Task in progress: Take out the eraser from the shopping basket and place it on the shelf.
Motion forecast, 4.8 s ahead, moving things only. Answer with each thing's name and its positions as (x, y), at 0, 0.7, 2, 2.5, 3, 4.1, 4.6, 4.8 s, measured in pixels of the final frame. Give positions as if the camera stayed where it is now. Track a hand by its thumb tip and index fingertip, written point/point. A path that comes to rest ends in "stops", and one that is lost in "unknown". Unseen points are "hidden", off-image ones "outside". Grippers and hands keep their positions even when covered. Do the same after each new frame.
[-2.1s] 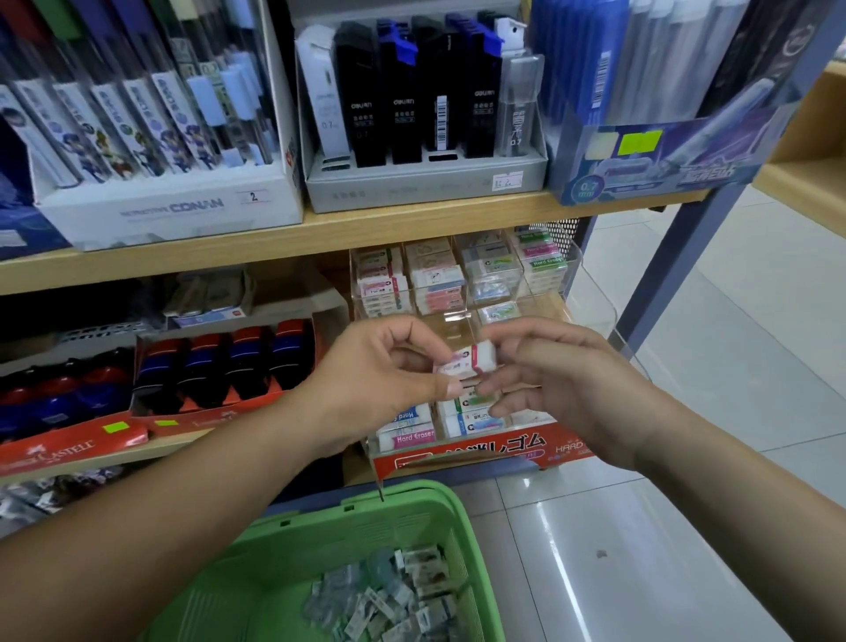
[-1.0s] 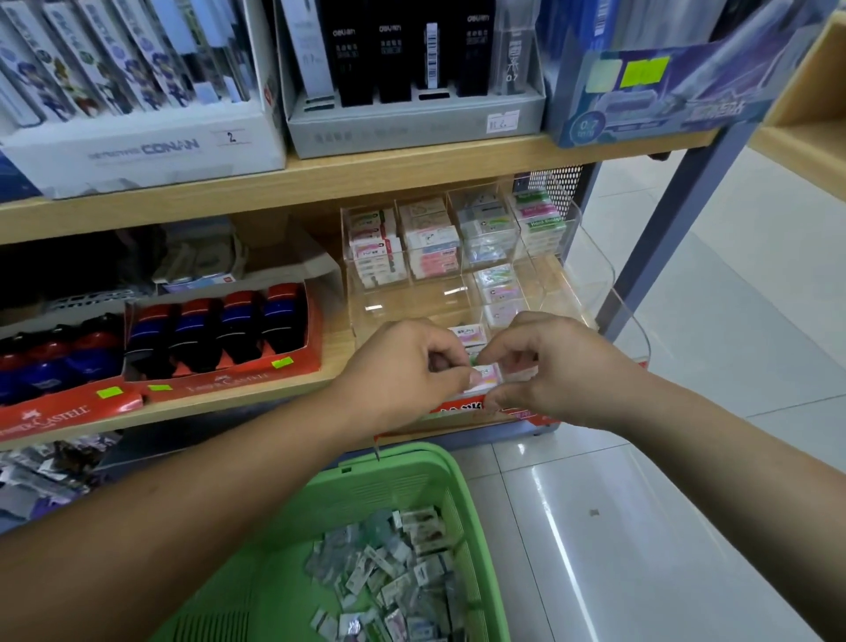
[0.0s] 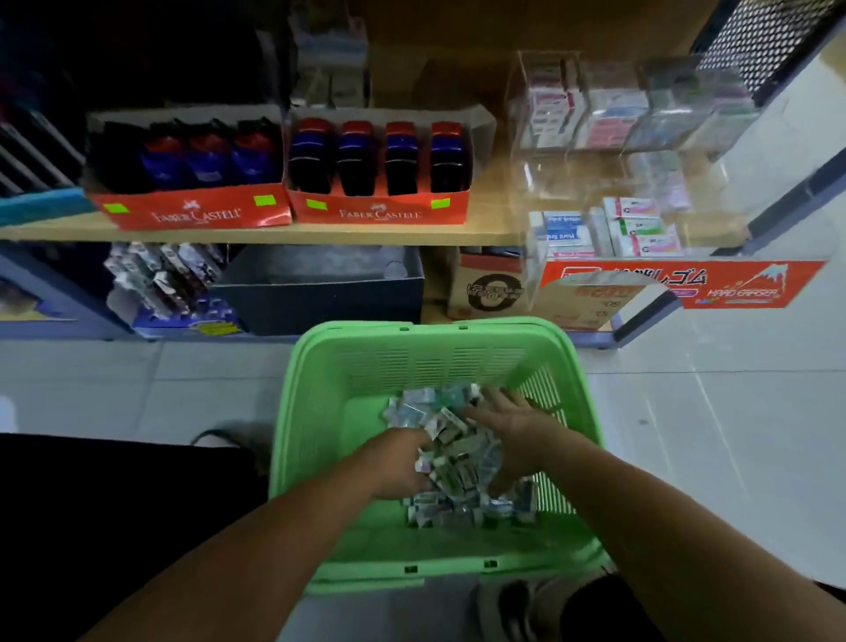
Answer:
handful of assorted erasers: hidden hidden (463, 421) (449, 390) (509, 330) (619, 284) (636, 272) (688, 236)
white eraser with pale green sleeve: hidden hidden hidden hidden (469, 291) (555, 256) (559, 252) (610, 199)
white eraser with pink sleeve: hidden hidden hidden hidden hidden (528, 265) (522, 281) (603, 266)
green Hard Eraser: hidden hidden hidden hidden (470, 355) (502, 313) (465, 337) (522, 321)
left hand: (435, 486)/(433, 449) (481, 524)/(460, 434) (445, 450)/(449, 429) (426, 399)/(441, 375) (469, 311)/(493, 286) (519, 232)/(531, 263) (524, 248)/(525, 261) (625, 233)/(605, 244)
right hand: (495, 494)/(458, 402) (487, 470)/(469, 417) (459, 435)/(454, 409) (467, 403)/(457, 389) (485, 312)/(498, 303) (573, 269)/(574, 265) (579, 259)/(585, 255) (632, 211)/(633, 214)

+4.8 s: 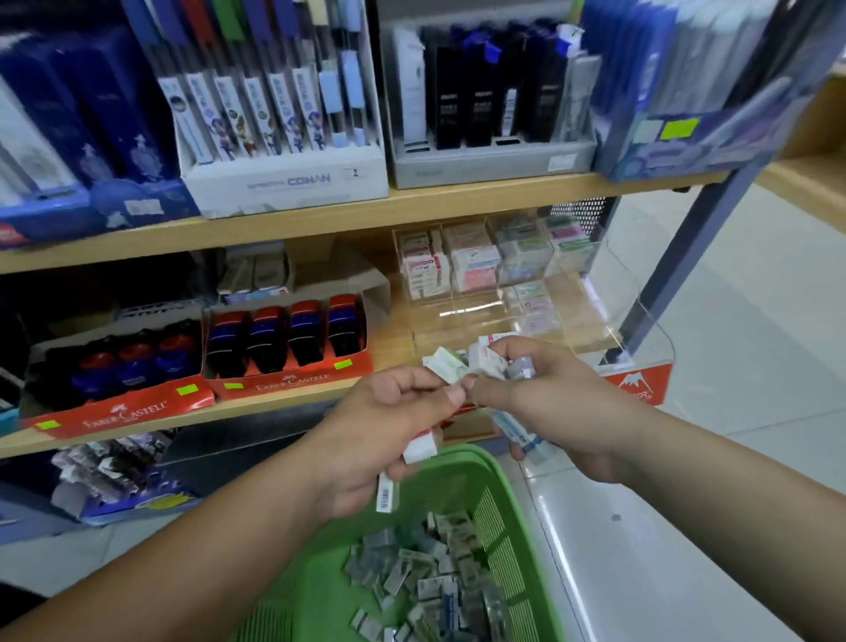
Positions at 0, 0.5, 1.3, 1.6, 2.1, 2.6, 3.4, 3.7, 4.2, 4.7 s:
handful of assorted erasers: (509, 390) (660, 354) (654, 333) (622, 322) (606, 317) (600, 349) (534, 334) (527, 339) (527, 344) (511, 374)
white eraser with pale green sleeve: (447, 365) (557, 322) (553, 364) stops
white eraser with pink sleeve: (422, 446) hidden hidden (636, 290) (580, 300) (576, 315) stops
green Hard Eraser: (386, 492) hidden hidden (489, 356) (480, 354) (471, 352) (459, 331) (452, 356) stops
left hand: (459, 396)/(454, 401) (554, 318)/(560, 311) (575, 292)/(572, 318) (556, 293)/(567, 308) (521, 332)/(524, 313) (506, 314)/(527, 301) (451, 321)/(449, 307) (448, 354)/(438, 359) (463, 334)/(465, 328) (430, 311)/(438, 300)
right hand: (458, 378)/(465, 376) (637, 277)/(622, 314) (608, 304)/(613, 310) (575, 334)/(575, 322) (559, 318)/(567, 315) (552, 297)/(556, 322) (489, 330)/(495, 317) (477, 307)/(488, 320) (495, 261)/(477, 301) (461, 343)/(454, 331)

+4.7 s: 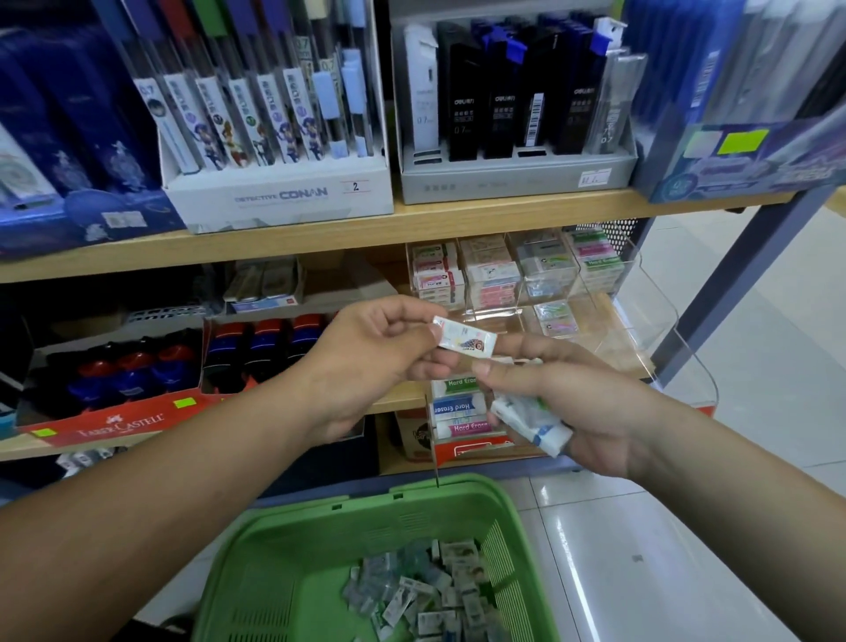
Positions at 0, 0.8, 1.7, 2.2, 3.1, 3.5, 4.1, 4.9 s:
handful of assorted erasers: (529, 413) (714, 388) (766, 410) (713, 368) (663, 375) (661, 373) (611, 374) (652, 321)
white eraser with dark print: (464, 338) (586, 330) (632, 388) hidden hidden hidden hidden (644, 383)
white eraser with blue sleeve: hidden hidden hidden (698, 386) (592, 342) (544, 330) (524, 362) (536, 367)
translucent wrapped eraser: hidden hidden hidden hidden hidden hidden (600, 378) (545, 283)
left hand: (440, 336)/(450, 324) (578, 339)/(594, 316) (637, 356)/(655, 360) (681, 409)/(662, 370) (568, 379)/(553, 333) (519, 333)/(531, 316) (540, 364)/(548, 343) (549, 293)/(554, 277)
right hand: (473, 376)/(467, 359) (666, 325)/(674, 313) (739, 332)/(737, 329) (699, 323)/(704, 302) (618, 347)/(617, 334) (615, 338)/(617, 329) (593, 380)/(579, 326) (640, 312)/(642, 310)

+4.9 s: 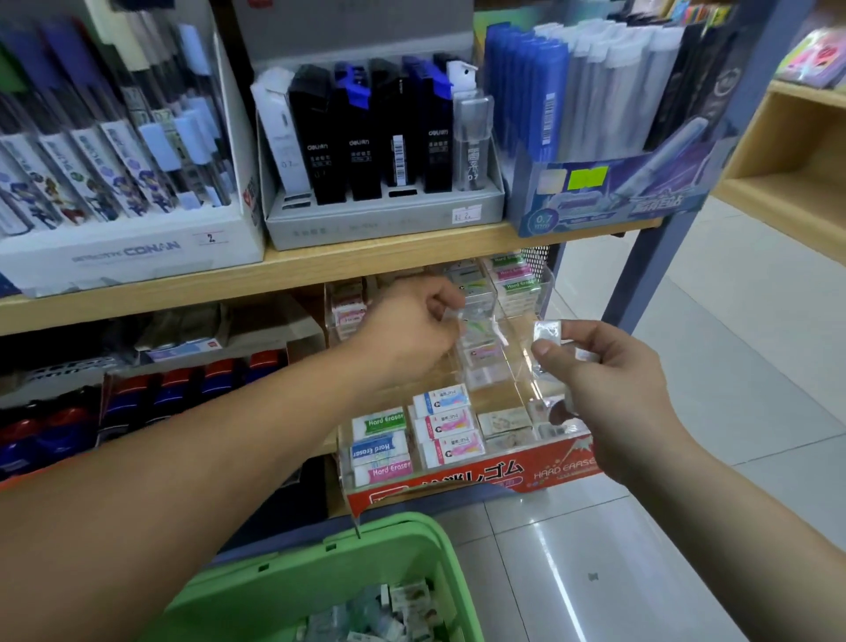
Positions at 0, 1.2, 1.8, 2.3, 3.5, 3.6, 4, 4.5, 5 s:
white eraser with dark print: (547, 336) (521, 356) (556, 388) (567, 406) hidden hidden hidden (547, 393) (547, 393)
white eraser with dark print: hidden (601, 388) (660, 384) (645, 385) (576, 405) (578, 404) (549, 390) stops
left hand: (461, 324)/(464, 307) (518, 355)/(526, 347) (547, 372)/(555, 380) (575, 400)/(553, 403) (581, 417)/(581, 416) (585, 414)/(581, 419) (517, 426)/(518, 434) outside outside
right hand: (543, 338)/(545, 336) (589, 358)/(569, 329) (635, 387)/(667, 346) (626, 384)/(652, 343) (624, 382)/(624, 400) (611, 391)/(611, 410) (584, 434)/(610, 441) outside outside/(376, 591)

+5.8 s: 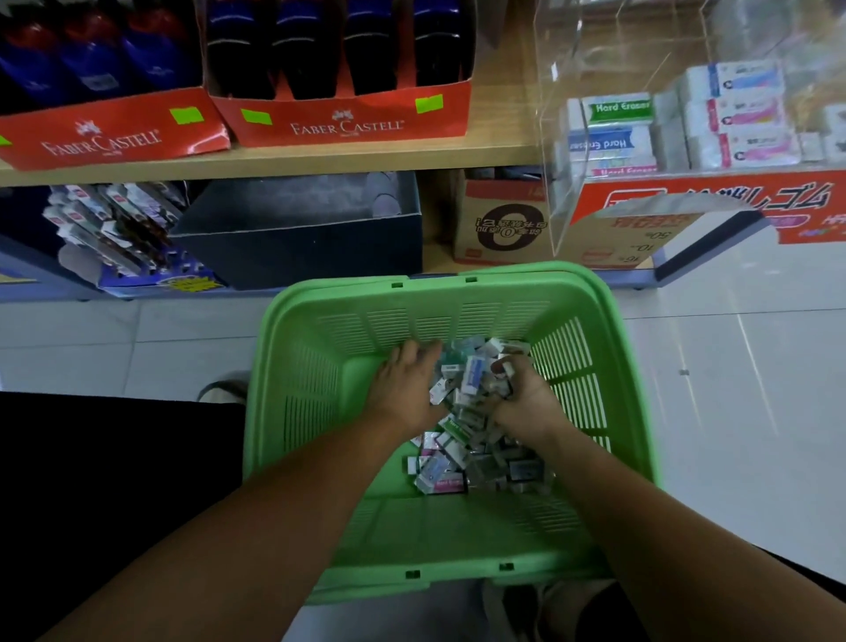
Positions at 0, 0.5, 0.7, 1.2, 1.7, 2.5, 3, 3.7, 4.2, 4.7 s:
handful of wrapped erasers: (497, 377) (507, 377) (504, 373) (469, 378) (500, 360) (718, 267) outside outside outside outside
white eraser with dark print: hidden hidden hidden hidden hidden (596, 274) (753, 168) outside outside outside
translucent pastel erasers: hidden hidden hidden (419, 386) (425, 368) (531, 204) (580, 201) outside outside outside
left hand: (446, 411)/(438, 341) (447, 408)/(428, 347) (446, 412)/(422, 359) (421, 400)/(416, 379) (434, 383)/(430, 356) (620, 234)/(652, 193) (680, 94)/(688, 154) outside outside outside
right hand: (480, 403)/(484, 368) (479, 394)/(484, 373) (476, 388)/(487, 373) (455, 389)/(460, 371) (475, 375)/(487, 369) (591, 248)/(589, 200) (761, 123)/(757, 132) outside outside outside

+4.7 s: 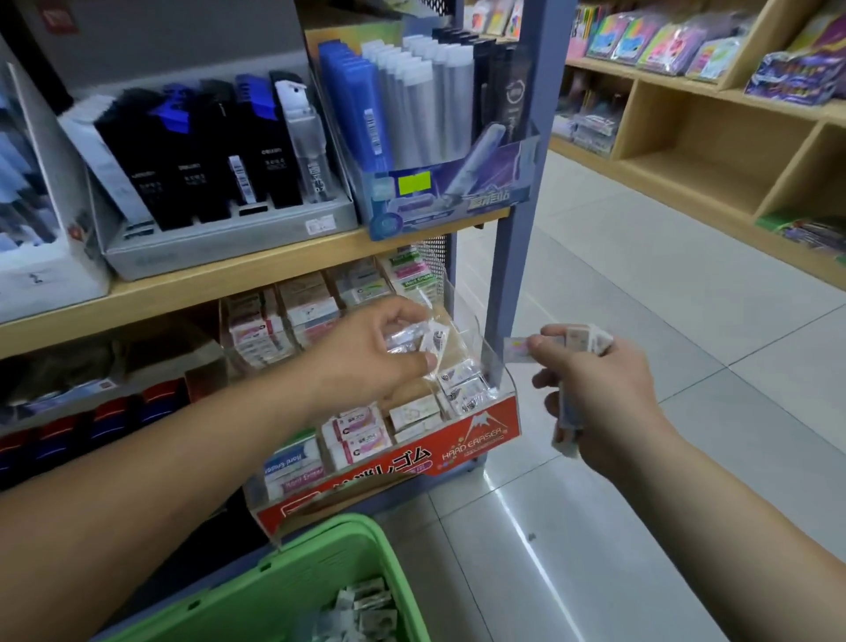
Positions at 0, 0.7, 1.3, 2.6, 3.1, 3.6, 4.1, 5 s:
handful of wrapped erasers: (575, 384) (558, 382) (561, 393) (431, 368) (418, 367) (428, 362) (472, 346) (450, 354)
white eraser with dark print: (434, 347) (466, 371) (475, 377) hidden hidden hidden hidden hidden
translucent pastel erasers: (403, 338) (451, 329) (453, 357) (351, 361) (353, 361) (366, 334) (367, 313) (333, 333)
left hand: (441, 357)/(441, 317) (467, 341)/(479, 327) (464, 365)/(455, 374) (379, 365)/(383, 350) (360, 340)/(341, 332) (371, 357)/(367, 306) (382, 316)/(378, 316) (364, 344)/(359, 309)
right hand: (530, 341)/(537, 337) (517, 347)/(519, 348) (523, 353)/(527, 353) (377, 335)/(384, 327) (370, 337)/(378, 328) (385, 326)/(389, 316) (434, 313)/(443, 312) (409, 321)/(418, 314)

